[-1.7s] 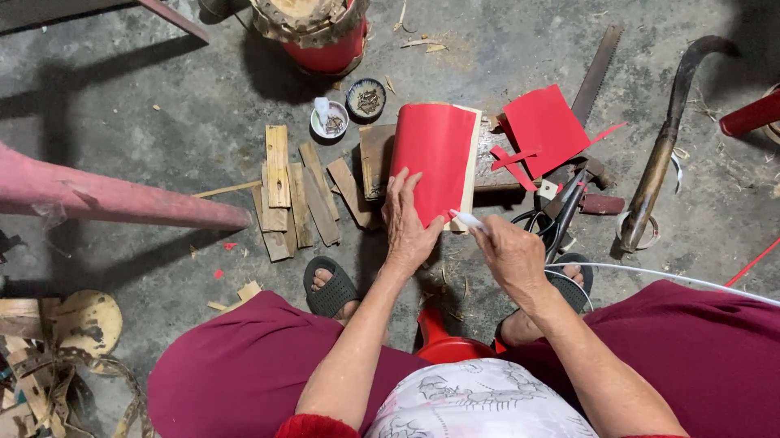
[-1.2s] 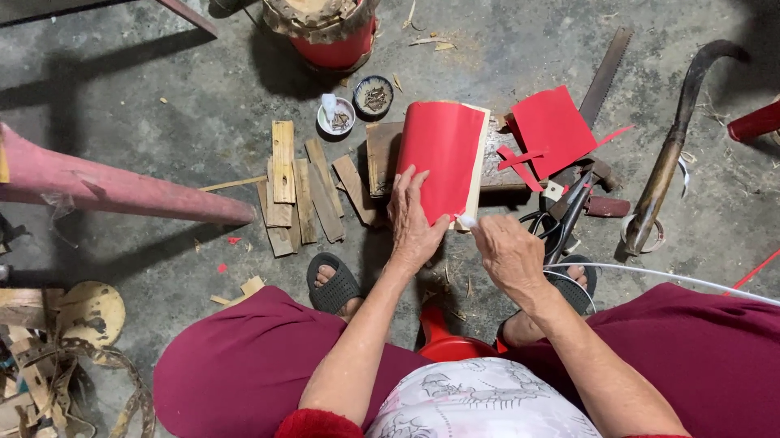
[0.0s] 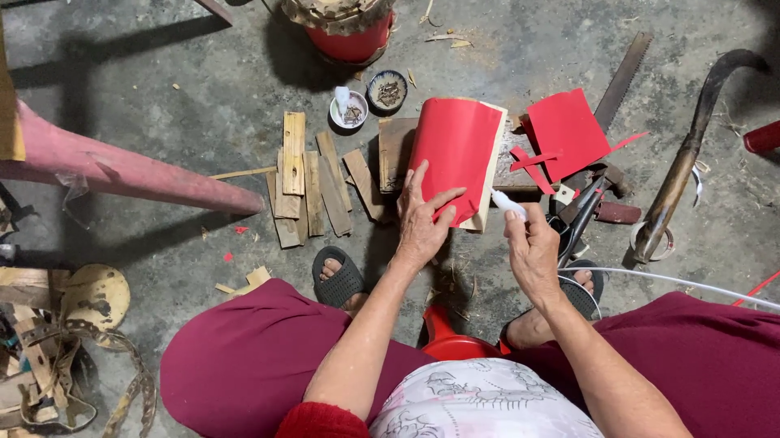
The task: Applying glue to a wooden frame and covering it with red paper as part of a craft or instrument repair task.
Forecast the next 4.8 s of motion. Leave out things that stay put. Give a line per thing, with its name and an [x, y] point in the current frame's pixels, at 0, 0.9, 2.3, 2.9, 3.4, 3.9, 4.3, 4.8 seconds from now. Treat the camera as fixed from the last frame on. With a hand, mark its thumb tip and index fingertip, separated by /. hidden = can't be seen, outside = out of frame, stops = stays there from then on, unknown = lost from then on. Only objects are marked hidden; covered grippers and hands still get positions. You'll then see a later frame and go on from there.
wooden drum frame wrapped in red paper: [458, 162] [453, 162] [456, 172] [457, 172] [459, 173] [452, 179] [450, 181] [455, 177]
small white glue bottle: [508, 204] [507, 206] [482, 153] [490, 151] [497, 153] [492, 157] [496, 160] [500, 158]
small white glue bottle: [342, 100] [342, 100] [342, 100] [342, 100] [342, 100] [342, 100] [341, 93] [338, 83]
left hand: [455, 210]/[463, 191] [470, 227]/[459, 193] [477, 218]/[436, 158] [484, 202]/[455, 139] [487, 178]/[472, 132] [358, 144]/[347, 139] [346, 119]/[329, 114] [335, 113]/[329, 114]
right hand: [511, 212]/[508, 220] [510, 209]/[499, 208] [485, 161]/[488, 156] [493, 156]/[492, 155] [498, 159]/[494, 150] [493, 160]/[487, 153] [495, 166]/[496, 152] [499, 161]/[497, 156]

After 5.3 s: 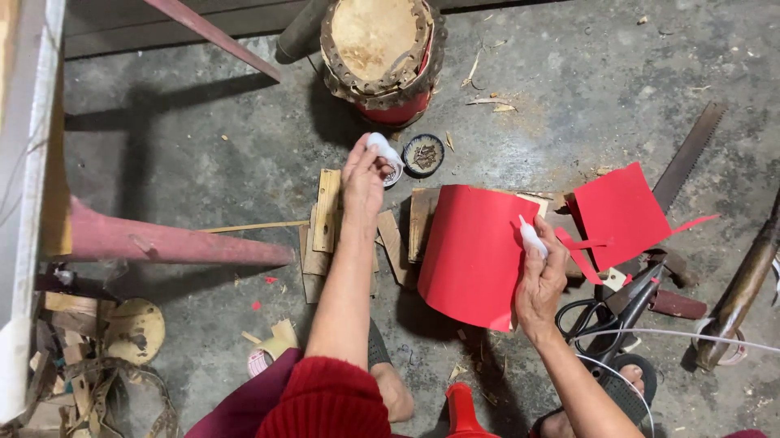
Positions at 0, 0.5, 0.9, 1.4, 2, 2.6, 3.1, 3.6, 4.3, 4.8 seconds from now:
wooden drum frame wrapped in red paper: [481, 255] [490, 268] [490, 282] [485, 282] [477, 289] [480, 256] [480, 256] [480, 256] [480, 256] [486, 239]
small white glue bottle: [533, 238] [543, 254] [531, 271] [522, 294] [507, 291] [529, 246] [471, 239] [373, 181] [384, 165] [378, 178]
small white glue bottle: [383, 148] [544, 229] outside hidden hidden [538, 350] [493, 285] [524, 264] [553, 278] [586, 347]
left hand: [374, 145]/[367, 136] [482, 204]/[469, 194] [584, 281]/[557, 245] unknown
right hand: [532, 244]/[529, 237] [534, 250]/[531, 242] [521, 265]/[524, 260] [516, 286]/[522, 267] [506, 287]/[511, 267] [527, 247]/[522, 245] [516, 249]/[506, 247] [532, 245]/[530, 245] [563, 268]/[565, 267] [584, 308]/[587, 310]

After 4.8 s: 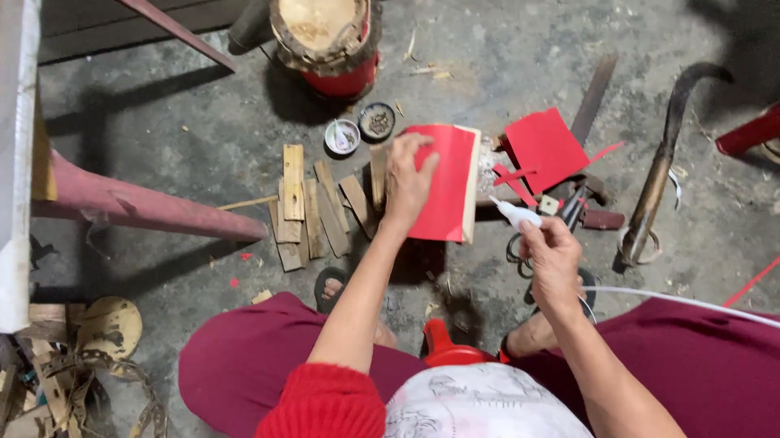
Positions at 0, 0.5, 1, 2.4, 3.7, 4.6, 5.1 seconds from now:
small white glue bottle: [519, 215] [495, 221] [488, 222] [465, 233] stops
left hand: [436, 158]/[433, 143] [447, 246]/[441, 228] [443, 230]/[438, 230] [440, 233]/[427, 212] [440, 234]/[428, 210] [441, 233]/[432, 208] [441, 233]/[434, 209]
right hand: [524, 221]/[527, 223] [497, 226]/[500, 225] [490, 224]/[496, 225] [463, 233]/[474, 238] [460, 231]/[469, 241] [461, 233]/[478, 246] [458, 229]/[478, 250]

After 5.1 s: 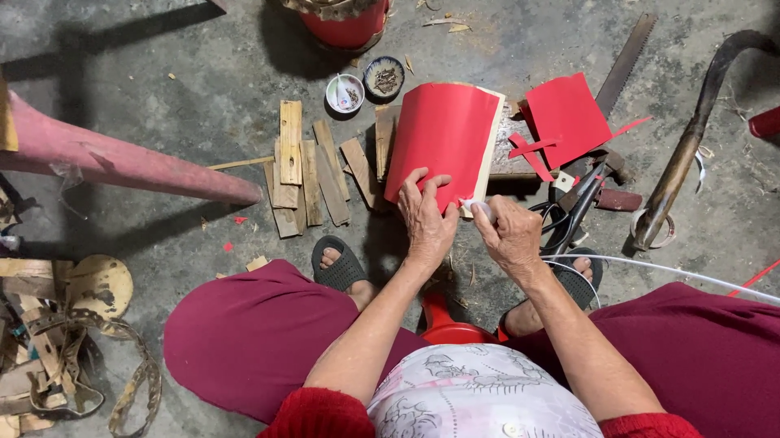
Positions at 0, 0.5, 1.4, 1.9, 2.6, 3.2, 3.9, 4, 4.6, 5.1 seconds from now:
wooden drum frame wrapped in red paper: [445, 147] [445, 148] [445, 148] [443, 148] [443, 147] [445, 151] [450, 162] [451, 162] [456, 159] [459, 158]
small white glue bottle: [480, 208] [483, 206] [482, 207] [483, 201] [491, 204] [510, 191] [498, 182] [493, 173] [496, 161] [448, 137]
left hand: [454, 206]/[449, 179] [454, 206]/[449, 179] [455, 206]/[449, 179] [454, 206]/[449, 178] [453, 204]/[451, 184] [468, 204]/[453, 203] [468, 220]/[453, 205] [467, 224]/[453, 204] [481, 227]/[463, 197] [448, 198]/[421, 136]
right hand: [475, 202]/[495, 224] [477, 198]/[495, 220] [478, 196]/[494, 223] [476, 198]/[495, 215] [488, 205]/[497, 204] [517, 192]/[515, 195] [509, 177]/[501, 179] [503, 171]/[496, 171] [506, 160]/[502, 163] [453, 138]/[454, 138]

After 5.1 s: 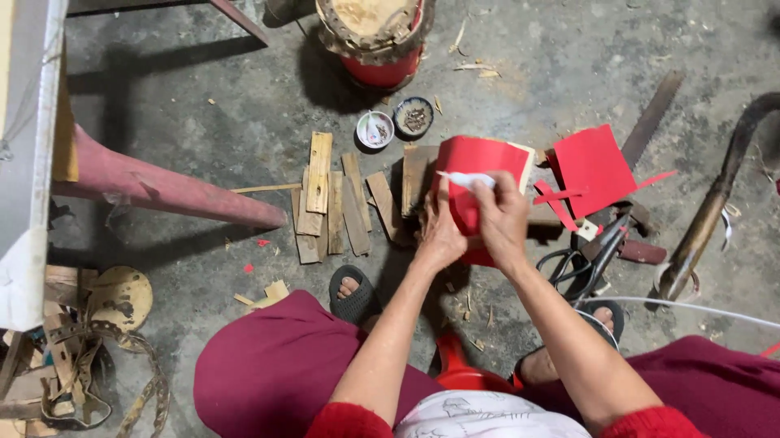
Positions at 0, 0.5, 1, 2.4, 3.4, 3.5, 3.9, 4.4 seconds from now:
wooden drum frame wrapped in red paper: [479, 198] [484, 191] [482, 204] [512, 175] [499, 184] [498, 184] [490, 188] [482, 181]
small white glue bottle: [472, 181] [394, 124] [374, 135] stops
left hand: [465, 237]/[443, 173] [484, 238]/[451, 190] [495, 241]/[449, 176] [464, 179]/[449, 153] [441, 173]/[443, 157] [439, 172]/[447, 161] [435, 172]/[446, 168] [424, 171]/[436, 169]
right hand: [477, 183]/[477, 182] [385, 133]/[395, 123] [515, 178]/[548, 159] [592, 153]/[567, 136] [591, 169]/[547, 159] [589, 172]/[546, 163] [572, 181]/[538, 171] [569, 210]/[552, 202]

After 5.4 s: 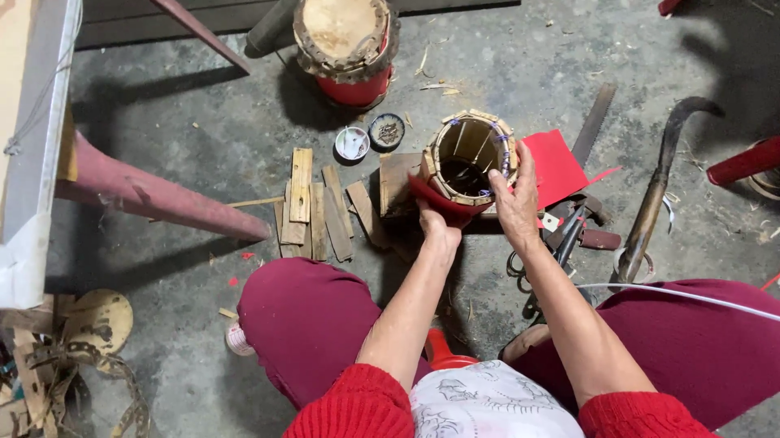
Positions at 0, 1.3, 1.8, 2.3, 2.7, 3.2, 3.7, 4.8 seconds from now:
wooden drum frame wrapped in red paper: [466, 168] [469, 161] [469, 161] [472, 161] [474, 161] [477, 169] [485, 167] [478, 162]
left hand: [410, 178]/[436, 173] [415, 149]/[433, 157] [413, 147]/[426, 155] [405, 152]/[405, 161] [406, 155]/[413, 162] [460, 162]/[435, 155] [461, 159]/[436, 153] [462, 155]/[432, 153]
right hand: [489, 172]/[519, 142] [494, 171]/[517, 142] [496, 171]/[518, 142] [522, 159]/[523, 142] [529, 204]/[513, 206] [509, 200]/[494, 210] [506, 192]/[495, 205] [518, 184]/[499, 198]

